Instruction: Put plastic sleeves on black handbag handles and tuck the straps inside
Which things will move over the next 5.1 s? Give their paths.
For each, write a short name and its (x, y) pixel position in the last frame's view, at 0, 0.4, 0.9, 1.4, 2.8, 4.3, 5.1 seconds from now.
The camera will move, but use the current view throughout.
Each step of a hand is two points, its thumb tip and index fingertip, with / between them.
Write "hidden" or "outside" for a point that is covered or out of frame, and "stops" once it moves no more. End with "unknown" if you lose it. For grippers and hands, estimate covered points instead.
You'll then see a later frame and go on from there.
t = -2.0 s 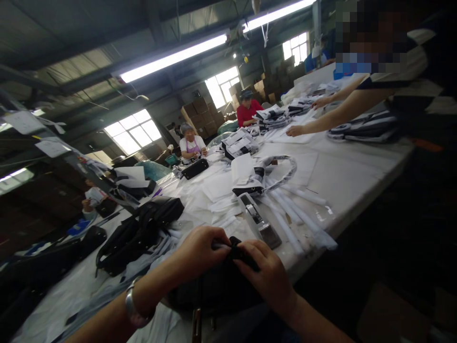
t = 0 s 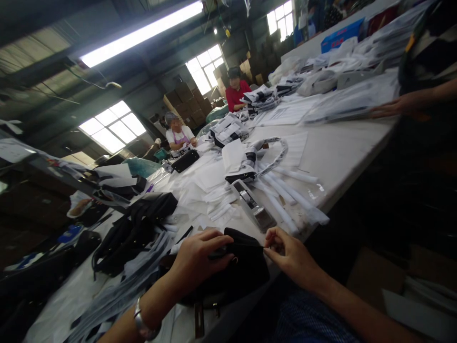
black handbag with gold clasp: (225, 271) (227, 271) (226, 271) (220, 275) (220, 279) (211, 269) (211, 269)
black strap in clear plastic sleeve: hidden hidden hidden hidden hidden (189, 237) (123, 263)
left hand: (229, 255)/(233, 243) (229, 254)/(233, 241) (231, 254)/(234, 239) (231, 247)/(228, 239) (232, 250)/(229, 243) (155, 275)/(149, 252) (33, 259)/(50, 227)
right hand: (266, 248)/(267, 242) (282, 247)/(281, 243) (269, 246)/(261, 237) (242, 246)/(241, 246) (242, 251)/(242, 246) (141, 257)/(151, 252) outside/(38, 280)

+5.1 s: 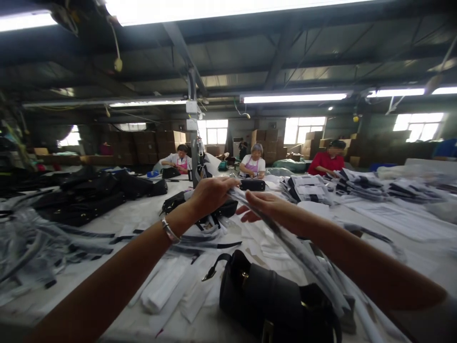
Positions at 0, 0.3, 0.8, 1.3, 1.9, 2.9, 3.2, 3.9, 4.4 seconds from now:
black strap in clear plastic sleeve: (286, 236) (295, 217) (263, 234) (250, 227) (260, 245) (271, 265) (261, 257) (268, 265) (276, 261)
left hand: (227, 192)/(239, 183) (214, 197)/(216, 194) (183, 177)/(188, 176) (203, 212)/(197, 194) (198, 254)/(198, 245) (207, 242)/(209, 233) (234, 245)/(228, 234) (256, 236)/(254, 231) (265, 246)/(266, 244)
right hand: (247, 194)/(237, 206) (261, 179)/(260, 193) (291, 235)/(276, 232) (248, 163)/(249, 173) (262, 210)/(265, 217) (246, 253)/(257, 267) (230, 235)/(237, 251) (270, 191)/(261, 197) (263, 237)/(262, 240)

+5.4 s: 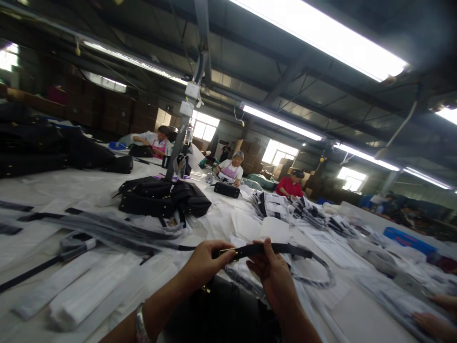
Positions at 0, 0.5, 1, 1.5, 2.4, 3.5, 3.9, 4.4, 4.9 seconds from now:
black strap in clear plastic sleeve: (244, 281) (245, 283) (255, 285) (241, 281) (240, 282) (245, 278) (255, 282) (268, 295) (271, 276)
left hand: (238, 253)/(239, 253) (237, 258)/(238, 249) (234, 264)/(234, 242) (211, 248)/(210, 226) (218, 255)/(218, 241) (182, 268)/(187, 248) (130, 282)/(133, 274) (217, 263)/(212, 271) (233, 273)/(227, 253)
right hand: (266, 239)/(256, 243) (260, 238)/(249, 242) (254, 221)/(249, 220) (287, 181)/(275, 186) (234, 242)/(247, 255) (205, 260)/(208, 252) (215, 265)/(219, 254) (229, 272)/(226, 265) (237, 264)/(228, 256)

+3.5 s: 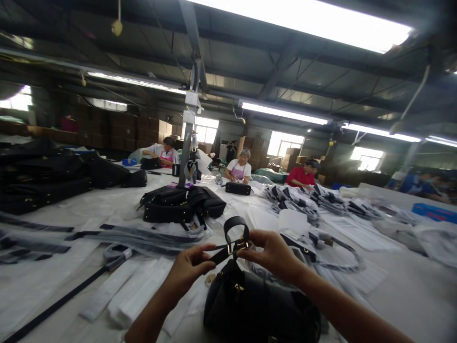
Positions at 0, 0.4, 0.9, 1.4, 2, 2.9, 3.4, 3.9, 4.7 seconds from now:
black strap in clear plastic sleeve: (275, 267) (285, 270) (300, 279) (300, 262) (300, 258) (299, 275) (283, 286) (286, 288) (293, 293)
left hand: (215, 264)/(215, 246) (171, 282)/(171, 275) (248, 255)/(244, 263) (264, 262)/(254, 246) (262, 251)/(258, 252) (237, 286)/(238, 268) (223, 234)/(223, 233) (248, 264)/(248, 257) (245, 279)/(243, 269)
right hand: (237, 253)/(237, 247) (246, 257)/(247, 247) (259, 262)/(255, 257) (265, 255)/(256, 248) (244, 270)/(241, 266) (259, 266)/(258, 281) (245, 242)/(237, 230) (239, 257)/(231, 242) (263, 205)/(261, 204)

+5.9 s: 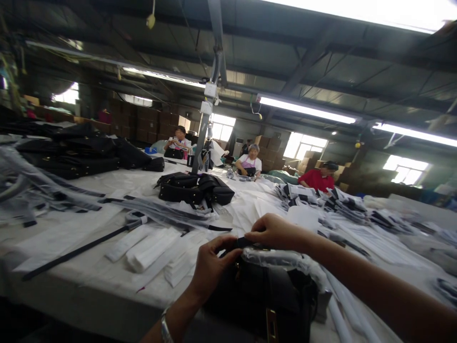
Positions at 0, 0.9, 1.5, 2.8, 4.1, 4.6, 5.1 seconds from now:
black handbag with gold clasp: (261, 298) (264, 303) (262, 303) (254, 296) (261, 314) (263, 318) (261, 321)
left hand: (242, 250)/(238, 241) (244, 263)/(242, 249) (232, 254)/(231, 238) (219, 261)/(220, 252) (235, 283)/(236, 285) (235, 289)/(235, 286) (237, 294)/(235, 286)
right hand: (248, 237)/(256, 248) (247, 248)/(255, 257) (235, 263)/(234, 245) (235, 242)/(233, 234) (239, 287)/(246, 303) (242, 298)/(243, 305) (243, 299)/(241, 299)

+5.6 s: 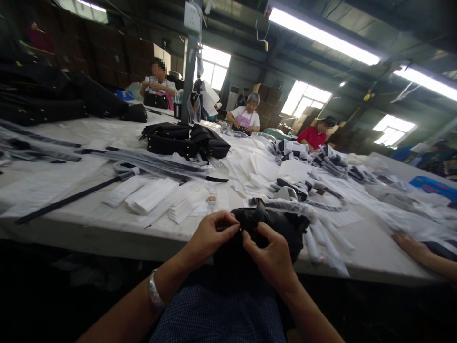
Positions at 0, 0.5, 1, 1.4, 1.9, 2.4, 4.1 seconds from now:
black handbag with gold clasp: (258, 243) (264, 234) (270, 234) (269, 231) (262, 235) (261, 230) hidden
black strap in clear plastic sleeve: (287, 205) (294, 201) (302, 201) (299, 201) (288, 203) (287, 199) hidden
left hand: (241, 227)/(238, 226) (236, 220)/(239, 216) (239, 219)/(240, 217) (239, 219)/(237, 198) (237, 225)/(243, 217) (236, 222)/(239, 216) (202, 214)/(204, 215)
right hand: (246, 233)/(250, 241) (243, 218)/(240, 223) (306, 253)/(311, 236) (254, 228)/(255, 220) (244, 229)/(244, 226) (250, 228)/(250, 220) unknown

